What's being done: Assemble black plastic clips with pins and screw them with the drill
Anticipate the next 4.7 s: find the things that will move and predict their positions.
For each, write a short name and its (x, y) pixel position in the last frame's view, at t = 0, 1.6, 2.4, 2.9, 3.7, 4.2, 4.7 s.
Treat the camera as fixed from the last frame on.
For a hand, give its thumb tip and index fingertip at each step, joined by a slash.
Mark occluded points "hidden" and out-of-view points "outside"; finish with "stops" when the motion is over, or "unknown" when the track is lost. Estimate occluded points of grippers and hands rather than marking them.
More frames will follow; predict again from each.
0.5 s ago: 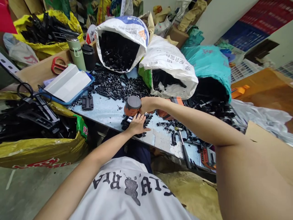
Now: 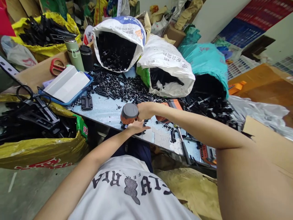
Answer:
orange and grey cordless drill: (146, 112) (175, 104) (172, 113) (171, 120) (217, 137) stops
bunch of assembled black clips: (134, 127) (134, 127) (134, 127) (134, 127) (134, 127) (134, 127) (141, 116)
left hand: (150, 127)/(146, 116) (141, 133)/(141, 116) (140, 133)/(140, 117) (140, 133)/(141, 119) (141, 128)/(139, 125) (125, 122)/(124, 121) (131, 120)/(133, 124)
right hand: (141, 120)/(141, 119) (166, 112)/(165, 110) (163, 121)/(163, 120) (163, 128)/(161, 126) (203, 128)/(207, 129) (174, 108)/(174, 106) (141, 110)/(140, 102)

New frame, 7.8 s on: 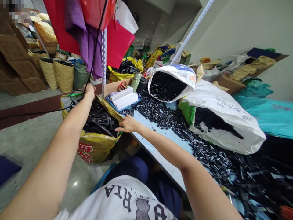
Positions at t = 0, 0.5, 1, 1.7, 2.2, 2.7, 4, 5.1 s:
yellow woven sack with red and green print: (94, 128) (95, 129) (93, 127) (87, 124) stops
short black plastic link: hidden hidden hidden hidden hidden hidden (188, 128) (175, 142)
right hand: (117, 129)/(122, 127) (118, 136)/(121, 134) (120, 130)/(125, 128) (172, 166)/(170, 167) unknown

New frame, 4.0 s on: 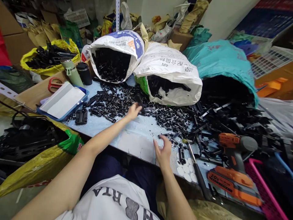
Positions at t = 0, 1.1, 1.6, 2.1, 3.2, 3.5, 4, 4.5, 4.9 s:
black plastic clip body: hidden (144, 137) (151, 142) (150, 141) (138, 142) (136, 142) (134, 142) (139, 142) (139, 142)
short black plastic link: (139, 105) (128, 128) (143, 134) hidden hidden hidden hidden (130, 147) (130, 147)
long black plastic lever: hidden hidden hidden hidden (177, 129) (152, 157) (152, 151) (160, 151) (160, 151)
left hand: (142, 108)/(142, 106) (132, 131)/(130, 123) (141, 137)/(144, 131) (145, 136)/(149, 129) (138, 145)/(141, 140) (146, 153)/(147, 145) (147, 155)/(144, 144) (136, 119)/(135, 118) (131, 127)/(129, 128)
right hand: (155, 141)/(160, 135) (141, 132)/(141, 126) (148, 139)/(147, 128) (149, 141)/(151, 129) (178, 138)/(176, 132) (151, 161)/(153, 158) (151, 154)/(155, 152) (156, 143)/(157, 140) (158, 119)/(154, 119)

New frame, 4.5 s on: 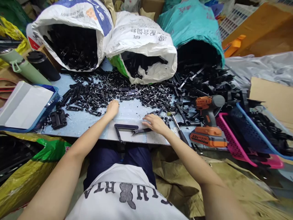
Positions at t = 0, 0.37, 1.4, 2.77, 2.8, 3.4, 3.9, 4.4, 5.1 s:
black plastic clip body: (126, 127) (126, 127) (131, 128) (144, 138) (143, 130) (124, 105) stops
black plastic clip body: hidden hidden hidden hidden hidden hidden (143, 80) (137, 124) (137, 127)
short black plastic link: hidden hidden hidden hidden hidden hidden hidden (117, 95) (126, 123)
left hand: (119, 106)/(119, 105) (114, 115)/(113, 116) (125, 133)/(125, 125) (138, 131)/(139, 125) (138, 129)/(138, 122) (109, 81)/(106, 81) (101, 73)/(101, 72) (116, 97)/(116, 93) (129, 125)/(130, 118)
right hand: (143, 123)/(143, 120) (140, 100)/(137, 101) (139, 136)/(137, 126) (138, 119)/(133, 112) (134, 113)/(132, 108) (130, 69)/(134, 68) (142, 81)/(143, 77) (139, 128)/(141, 120) (133, 126)/(130, 117)

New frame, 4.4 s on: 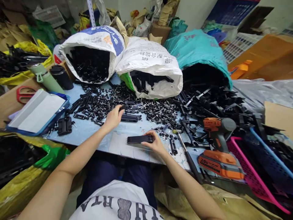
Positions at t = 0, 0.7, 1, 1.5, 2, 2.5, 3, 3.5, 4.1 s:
black plastic clip body: (140, 139) (139, 143) (137, 142) (132, 141) (126, 142) (126, 141) (136, 142) stops
short black plastic link: (122, 108) (129, 138) hidden hidden hidden hidden (128, 149) stops
long black plastic lever: hidden hidden hidden hidden (141, 151) (140, 147) (157, 152) (157, 152) (147, 149)
left hand: (122, 110)/(122, 106) (132, 140)/(134, 133) (130, 140)/(134, 132) (129, 142)/(134, 138) (140, 154)/(138, 142) (142, 153)/(140, 141) (148, 123)/(149, 123) (124, 136)/(125, 137) (129, 142)/(127, 132)
right hand: (142, 144)/(144, 136) (136, 142)/(133, 131) (133, 144)/(131, 132) (186, 124)/(189, 125) (142, 155)/(145, 153) (143, 151)/(147, 147) (167, 125)/(167, 122) (160, 126)/(159, 123) (147, 146)/(146, 144)

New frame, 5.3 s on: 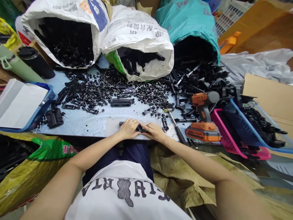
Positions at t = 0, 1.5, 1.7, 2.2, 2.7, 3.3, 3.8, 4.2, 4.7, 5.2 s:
black plastic clip body: (135, 126) (121, 106) (119, 108) stops
black plastic clip body: hidden hidden (135, 69) (137, 124) (132, 120) (139, 129) (137, 122) (135, 124) (132, 124) (132, 127)
left hand: (141, 133)/(139, 125) (117, 101)/(116, 98) (97, 84)/(94, 83) (79, 90)/(77, 87) (87, 88)/(81, 85) (116, 122)/(121, 123) (129, 119)/(129, 114) (128, 120)/(129, 113) (126, 119)/(128, 112) (130, 128)/(137, 127)
right hand: (143, 133)/(140, 125) (132, 69)/(133, 68) (135, 67)/(137, 67) (147, 130)/(144, 124) (130, 124)/(131, 120) (142, 133)/(140, 126) (136, 114)/(132, 109) (135, 114)/(131, 110) (131, 122)/(129, 111) (171, 86)/(172, 83)

